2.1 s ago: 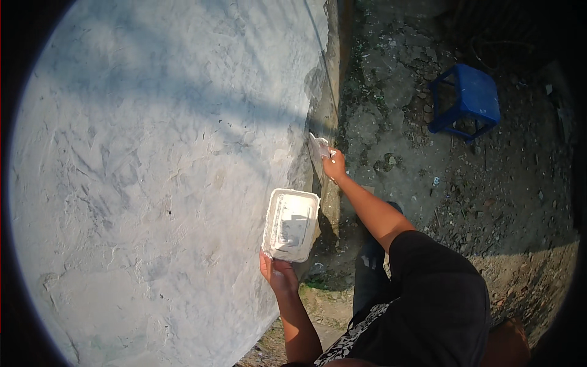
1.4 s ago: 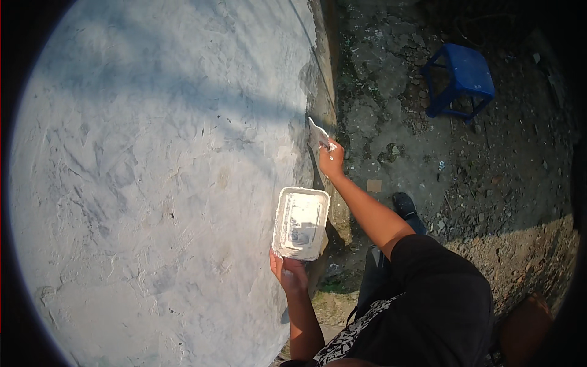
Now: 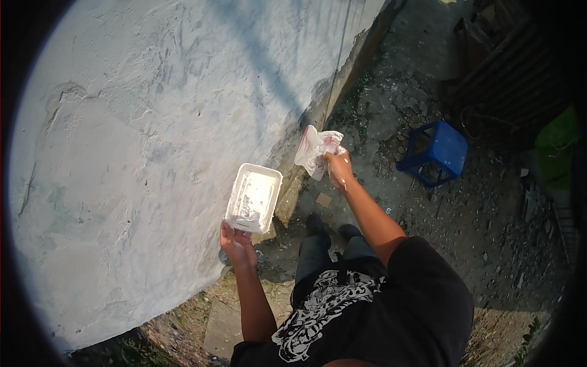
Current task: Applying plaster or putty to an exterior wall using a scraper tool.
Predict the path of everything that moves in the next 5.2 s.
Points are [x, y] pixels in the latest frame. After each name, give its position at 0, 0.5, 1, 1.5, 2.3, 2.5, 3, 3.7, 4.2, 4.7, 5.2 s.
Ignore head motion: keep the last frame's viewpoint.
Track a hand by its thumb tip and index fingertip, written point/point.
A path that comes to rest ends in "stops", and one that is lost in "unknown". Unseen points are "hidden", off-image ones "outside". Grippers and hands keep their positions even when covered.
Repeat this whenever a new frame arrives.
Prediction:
white plastic putty tub: [253, 198] [287, 212] [280, 257] [247, 293] [253, 301] [250, 301] [239, 306] [235, 318] [222, 336] [222, 348] [220, 342]
flat pink putty-covered scraper: [316, 150] [352, 156] [309, 199] [277, 251] [248, 242] [254, 251] [257, 249] [236, 306] [232, 318] [216, 328] [210, 339]
left hand: [228, 225]/[228, 215] [255, 239]/[255, 227] [256, 283]/[256, 272] [231, 318]/[230, 305] [230, 324]/[230, 310] [229, 328]/[228, 315] [229, 332]/[223, 321] [215, 333]/[213, 324] [208, 347]/[208, 339] [204, 358]/[209, 351] [201, 353]/[205, 339]
right hand: [322, 156]/[320, 148] [359, 170]/[362, 154] [320, 207]/[316, 197] [282, 253]/[265, 246] [260, 236]/[247, 233] [263, 247]/[251, 246] [268, 242]/[243, 222] [242, 293]/[222, 305] [227, 316]/[212, 310] [207, 327]/[197, 316] [204, 339]/[193, 329]

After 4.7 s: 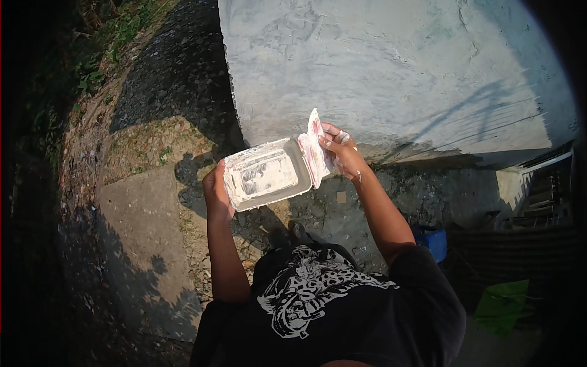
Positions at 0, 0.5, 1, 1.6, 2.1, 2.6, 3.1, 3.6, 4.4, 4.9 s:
white plastic putty tub: [267, 173] [254, 171] [251, 163] [272, 139] [306, 122] [300, 136] [244, 123] [240, 149] [240, 169] [225, 166]
flat pink putty-covered scraper: [315, 150] [315, 147] [303, 143] [316, 127] [314, 125] [302, 143] [280, 132] [265, 177] [282, 182] [265, 170]
left hand: [219, 161]/[235, 162] [215, 155]/[235, 152] [217, 146]/[235, 143] [241, 139]/[234, 126] [281, 125]/[284, 110] [277, 122]/[279, 114] [220, 107]/[229, 107] [220, 135]/[226, 135] [222, 164]/[226, 159] [208, 163]/[211, 159]
right hand: [320, 139]/[315, 126] [320, 139]/[314, 124] [311, 135]/[307, 115] [339, 138]/[332, 116] [334, 141]/[325, 118] [319, 146]/[307, 129] [286, 125]/[285, 119] [273, 177]/[273, 174] [287, 182]/[285, 181] [264, 172]/[264, 169]

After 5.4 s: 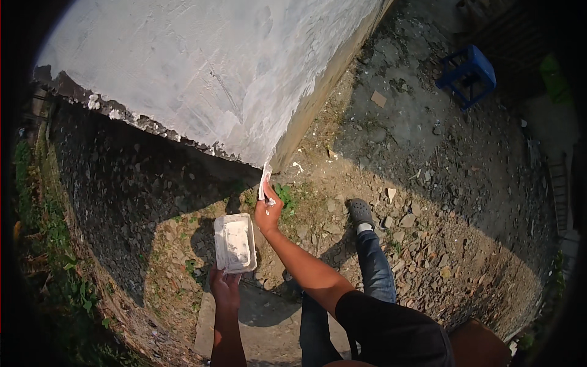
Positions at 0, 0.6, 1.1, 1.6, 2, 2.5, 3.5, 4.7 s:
white plastic putty tub: [235, 243] [219, 238] [215, 247] [217, 251] [227, 246] [232, 245] [224, 244] [238, 236]
flat pink putty-covered scraper: [266, 182] [266, 177] [262, 185] [267, 163] [281, 155] [298, 137] [296, 145] [310, 185]
left hand: [219, 268]/[218, 258] [203, 264]/[203, 252] [203, 271]/[202, 259] [204, 275]/[202, 263] [209, 271]/[207, 259] [215, 272]/[211, 258] [209, 273]/[208, 260] [209, 270]/[203, 252]
right hand: [265, 196]/[266, 178] [275, 192]/[267, 172] [268, 200]/[263, 181] [272, 173]/[274, 168] [285, 176]/[280, 158] [290, 160]/[292, 139] [293, 167]/[286, 151] [324, 194]/[322, 178]

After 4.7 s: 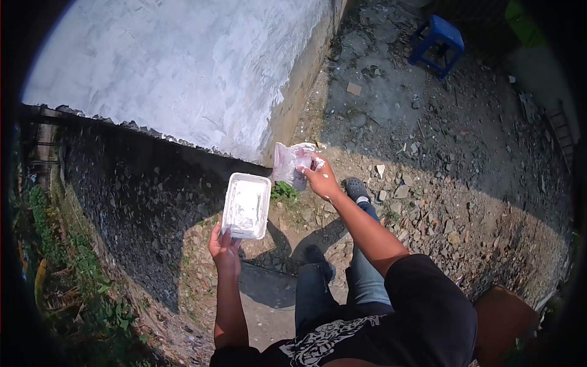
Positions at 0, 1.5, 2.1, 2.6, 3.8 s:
white plastic putty tub: [247, 206] [217, 330] [219, 282] [241, 275] [240, 210]
flat pink putty-covered scraper: [292, 163] [306, 353] [242, 329] [267, 319] [302, 167]
left hand: [228, 231]/[224, 220] [170, 337]/[151, 301] [175, 298]/[176, 262] [193, 284]/[204, 255] [213, 231]/[216, 219]
right hand: [302, 168]/[300, 157] [379, 350]/[318, 360] [267, 329]/[230, 323] [282, 317]/[244, 311] [311, 161]/[309, 157]

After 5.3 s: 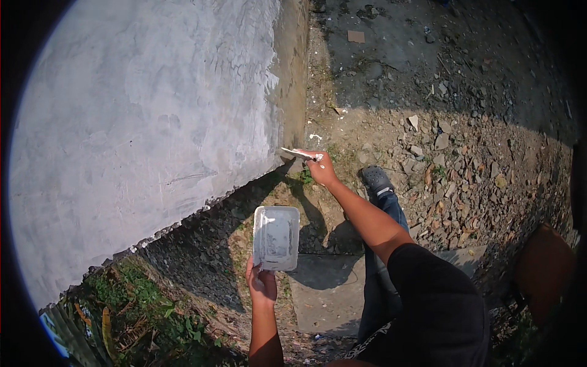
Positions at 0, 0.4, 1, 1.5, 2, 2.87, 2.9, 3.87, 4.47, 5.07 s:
white plastic putty tub: [276, 239] [272, 246] [269, 246] [269, 245] [270, 247] [283, 233] [284, 231] [265, 205] [263, 191] [254, 184]
flat pink putty-covered scraper: [299, 153] [283, 169] [289, 171] [286, 167] [294, 160] [300, 96] [297, 92] [270, 118] [273, 135] [282, 121]
left hand: [259, 264]/[256, 250] [259, 271]/[255, 257] [257, 273]/[255, 259] [258, 271]/[254, 257] [257, 273]/[253, 259] [266, 261]/[261, 246] [267, 259]/[262, 244] [253, 239]/[242, 221] [255, 223]/[246, 208] [242, 215]/[236, 199]
right hand: [305, 164]/[293, 154] [292, 178]/[285, 166] [300, 174]/[289, 164] [297, 177]/[286, 165] [301, 168]/[291, 158] [302, 106]/[300, 101] [299, 102]/[298, 96] [281, 128]/[268, 116] [286, 144]/[276, 128] [290, 130]/[280, 120]

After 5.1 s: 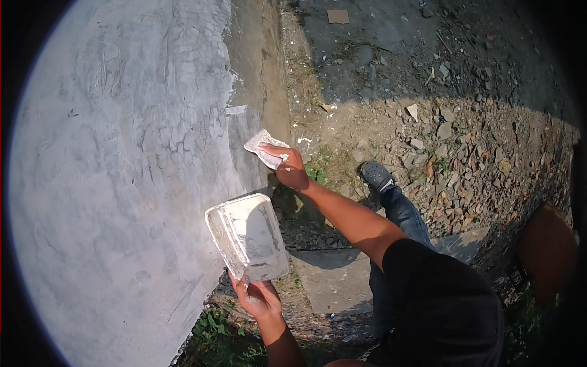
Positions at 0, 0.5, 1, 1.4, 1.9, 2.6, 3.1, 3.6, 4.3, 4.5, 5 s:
white plastic putty tub: [248, 239] [263, 252] [277, 268] [268, 272] [282, 326] outside outside outside outside outside outside
flat pink putty-covered scraper: [266, 149] [262, 160] [274, 110] [277, 186] [335, 299] outside outside outside outside outside outside
left hand: [242, 277]/[233, 256] [258, 286]/[249, 267] [271, 300]/[259, 282] [268, 302]/[260, 287] [265, 346]/[255, 333] outside outside outside outside outside outside
right hand: [277, 156]/[264, 147] [274, 172]/[265, 157] [286, 127]/[276, 113] [293, 189]/[284, 179] [355, 309]/[354, 290] outside outside unknown

